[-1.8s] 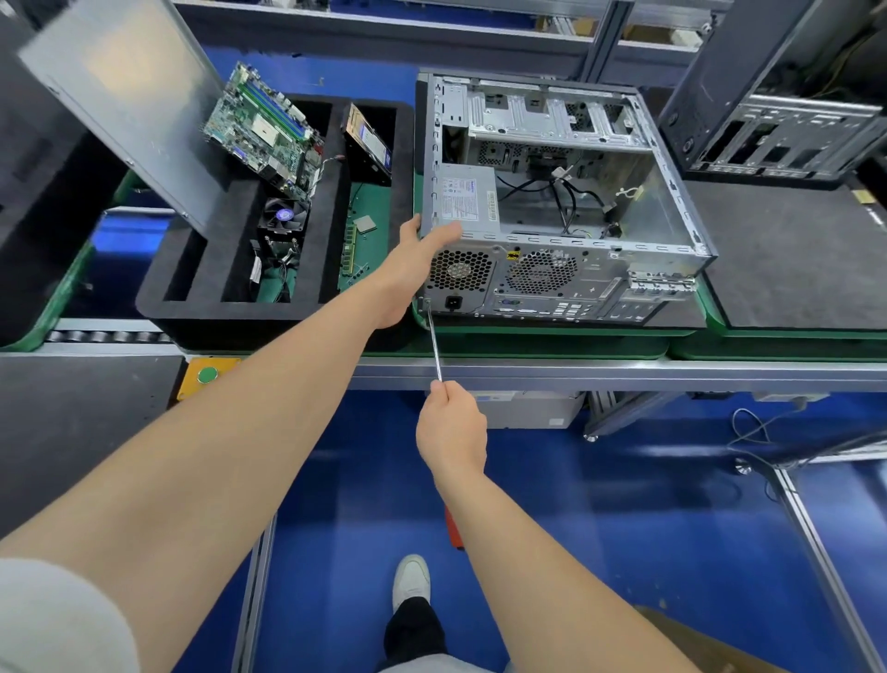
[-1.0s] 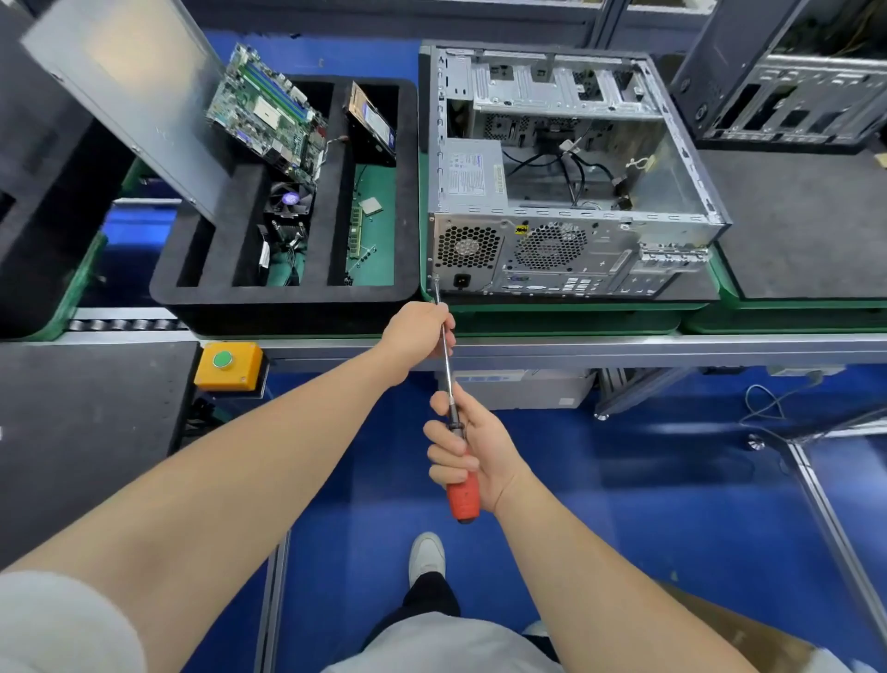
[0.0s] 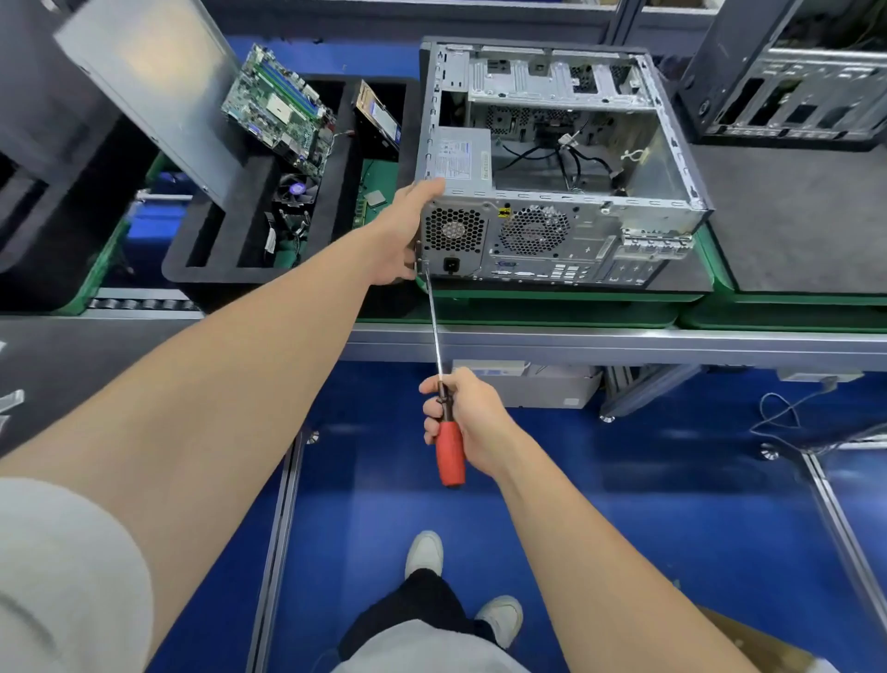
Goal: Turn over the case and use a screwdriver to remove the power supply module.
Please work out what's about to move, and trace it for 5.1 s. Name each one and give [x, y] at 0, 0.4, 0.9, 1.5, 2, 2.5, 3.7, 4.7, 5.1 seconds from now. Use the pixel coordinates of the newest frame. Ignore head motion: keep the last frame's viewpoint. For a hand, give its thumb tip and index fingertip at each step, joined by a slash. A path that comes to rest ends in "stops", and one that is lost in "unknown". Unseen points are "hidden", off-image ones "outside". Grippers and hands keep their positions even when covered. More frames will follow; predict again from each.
red-handled screwdriver: [442, 389] [438, 377] [444, 384] [432, 373] [438, 377] [431, 375] [442, 377] [434, 377] [444, 377]
left hand: [449, 185]/[431, 197] [445, 188]/[419, 194] [433, 202]/[414, 226] [431, 285]/[448, 294] [428, 281]/[434, 278] [424, 282]/[435, 279] [416, 297]/[415, 258] [430, 285]/[419, 259] [437, 283]/[420, 261]
right hand: [442, 388]/[423, 394] [429, 370]/[420, 372] [444, 391]/[451, 374] [417, 351]/[408, 358] [435, 381]/[440, 366] [419, 344]/[404, 346] [432, 342]/[421, 349] [427, 341]/[407, 345] [435, 347]/[432, 350]

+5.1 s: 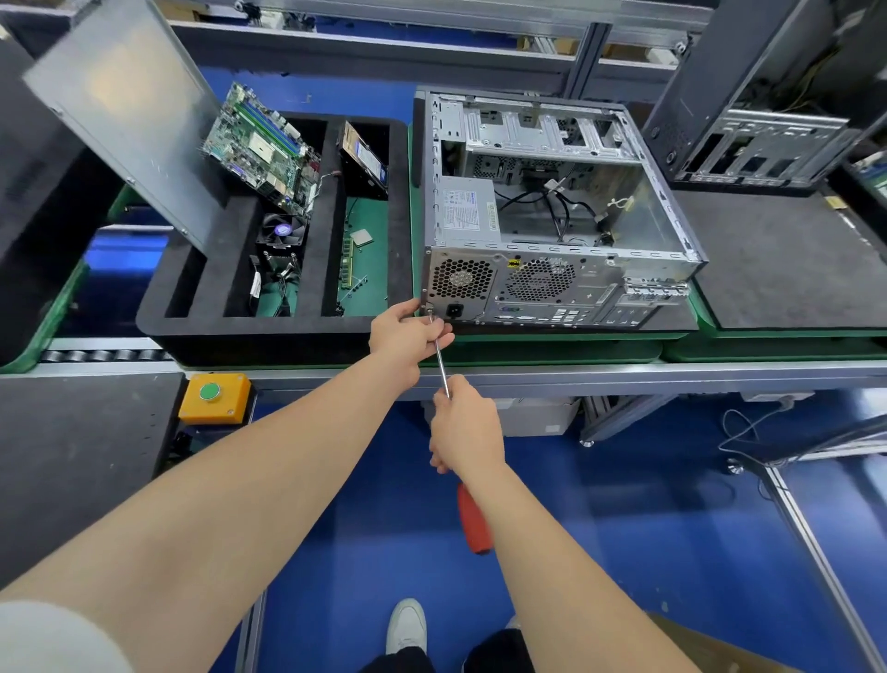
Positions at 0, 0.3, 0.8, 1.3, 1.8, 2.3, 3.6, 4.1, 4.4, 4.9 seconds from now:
red-handled screwdriver: [453, 429] [447, 431] [459, 429] [461, 424] [459, 431] [449, 433] [456, 434] [459, 435] [452, 433] [432, 414]
left hand: [442, 331]/[421, 307] [438, 329]/[419, 307] [434, 323]/[420, 305] [431, 321]/[421, 305] [431, 318]/[421, 303] [434, 326]/[422, 306] [434, 321]/[442, 321] [434, 317]/[441, 320] [397, 315]/[406, 317] [373, 302]/[394, 311]
right hand: [445, 398]/[440, 401] [443, 389]/[414, 388] [457, 417]/[458, 404] [444, 380]/[434, 381] [455, 402]/[448, 398] [437, 394]/[431, 409] [453, 399]/[447, 411] [452, 400]/[447, 413] [446, 403]/[439, 416] [421, 383]/[416, 399]

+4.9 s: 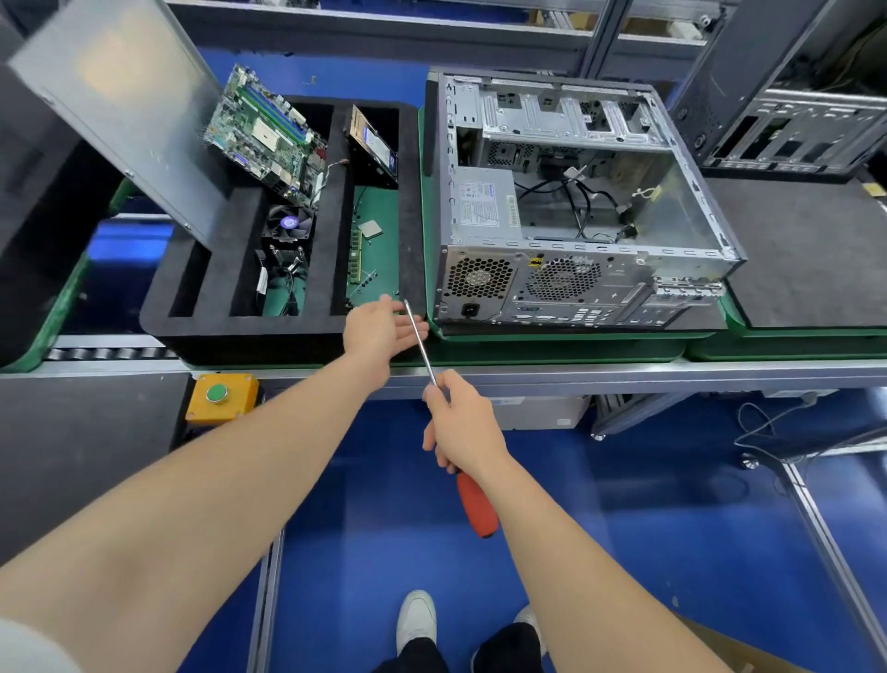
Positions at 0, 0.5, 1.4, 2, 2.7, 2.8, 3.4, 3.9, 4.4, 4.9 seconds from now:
red-handled screwdriver: [448, 420] [513, 452] [512, 449] [513, 448] [515, 449] [506, 448] [509, 445] [512, 449] [517, 445] [510, 448]
left hand: [384, 301]/[406, 310] [491, 340]/[502, 335] [500, 340]/[508, 341] [498, 348]/[511, 351] [500, 353]/[515, 351] [498, 348]/[511, 350] [493, 354]/[511, 352] [499, 347]/[517, 347] [496, 343]/[515, 348] [493, 352]/[506, 345]
right hand: [436, 388]/[430, 404] [507, 418]/[504, 440] [503, 424]/[492, 428] [503, 407]/[492, 420] [506, 409]/[492, 425] [502, 406]/[487, 422] [501, 420]/[492, 423] [503, 403]/[488, 411] [512, 413]/[508, 417] [500, 396]/[496, 411]

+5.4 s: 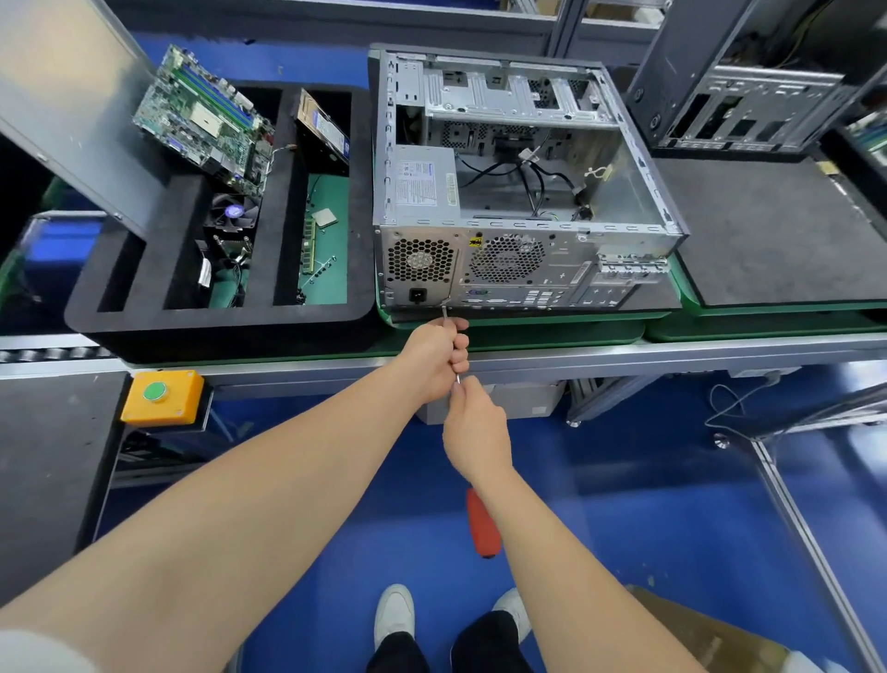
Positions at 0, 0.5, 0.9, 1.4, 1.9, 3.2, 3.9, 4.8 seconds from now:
red-handled screwdriver: [467, 432] [464, 440] [455, 439] [471, 435] [454, 436] [462, 437] [458, 436] [464, 451]
right hand: [460, 389]/[458, 409] [445, 442]/[444, 468] [447, 463]/[449, 480] [454, 438]/[446, 455] [430, 459]/[431, 470] [454, 450]/[456, 475] [437, 418]/[425, 434] [460, 452]/[447, 474]

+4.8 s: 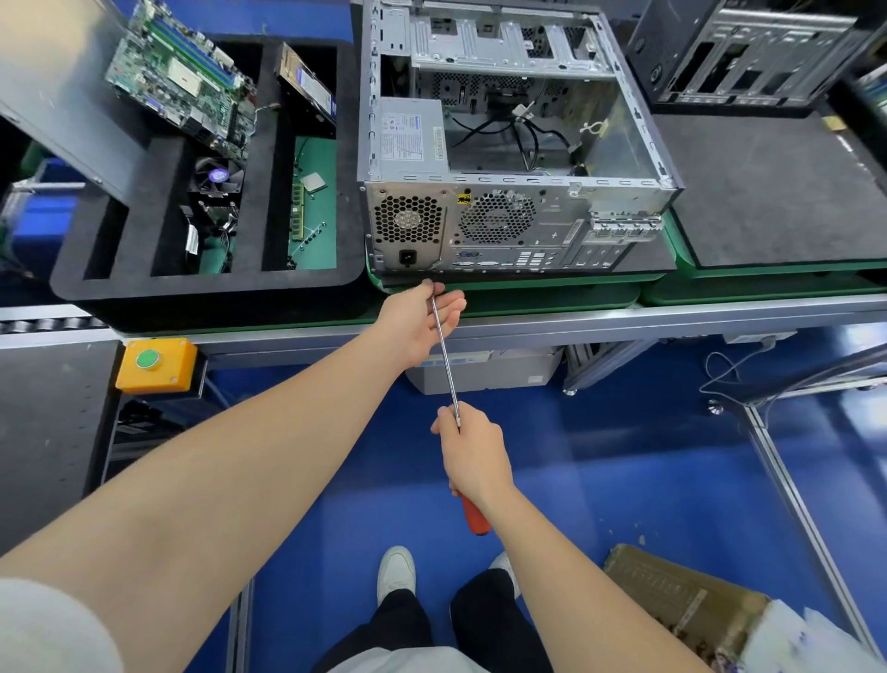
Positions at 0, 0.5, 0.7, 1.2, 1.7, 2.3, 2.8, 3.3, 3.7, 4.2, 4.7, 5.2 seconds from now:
red-handled screwdriver: [456, 413] [377, 369] [359, 340] [382, 283] [528, 336] [559, 356] [563, 353] [589, 354] [583, 354] [584, 353] [585, 353] [599, 349]
left hand: [427, 285]/[444, 291] [313, 243]/[326, 252] [311, 226]/[318, 240] [334, 102]/[363, 114] [542, 189]/[555, 166] [562, 212]/[552, 167] [560, 210]/[551, 166] [562, 205]/[553, 166] [558, 208]/[553, 165] [561, 205]/[552, 166] [564, 200]/[553, 165] [555, 211]/[553, 167]
right hand: [452, 414]/[440, 435] [367, 358]/[362, 393] [357, 323]/[348, 362] [380, 269]/[371, 298] [523, 334]/[518, 355] [558, 348]/[552, 369] [558, 354]/[548, 364] [585, 317]/[583, 356] [584, 324]/[580, 364] [586, 322]/[585, 361] [565, 317]/[560, 340] [582, 313]/[585, 341]

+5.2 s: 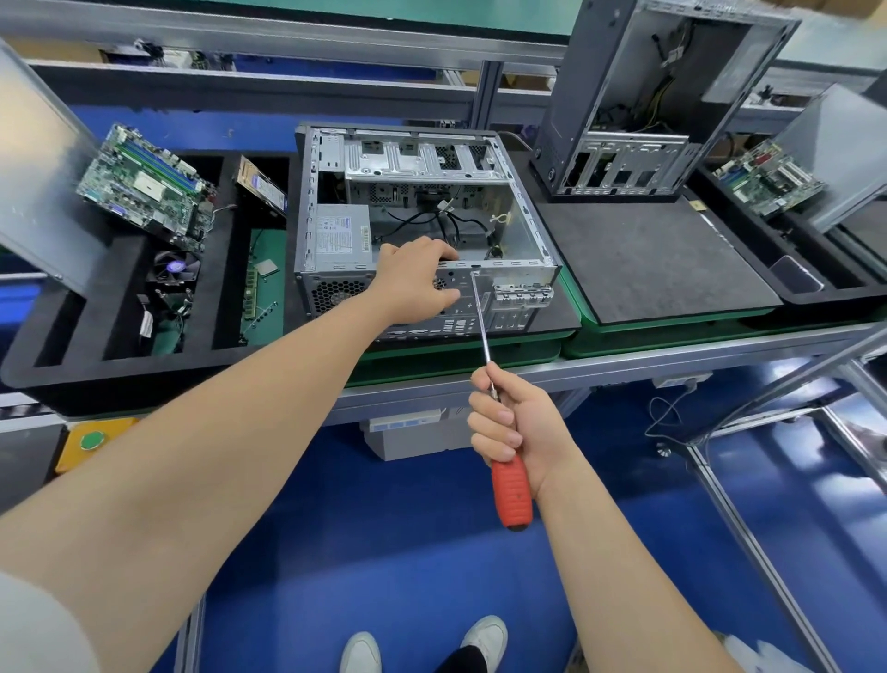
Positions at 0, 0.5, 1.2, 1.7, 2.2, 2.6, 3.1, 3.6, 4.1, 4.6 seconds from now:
left hand: [461, 287]/[458, 253] [447, 268]/[459, 256] [442, 272]/[457, 259] [451, 274]/[457, 256] [450, 276]/[455, 256] [450, 276]/[453, 256] [472, 272]/[455, 263] [459, 281]/[451, 261] [457, 279]/[454, 265] [459, 287]/[451, 261]
right hand: [480, 368]/[481, 391] [468, 374]/[465, 401] [468, 373]/[464, 401] [472, 373]/[467, 401] [471, 380]/[464, 403] [469, 371]/[461, 394] [471, 365]/[465, 386] [481, 375]/[476, 394] unknown

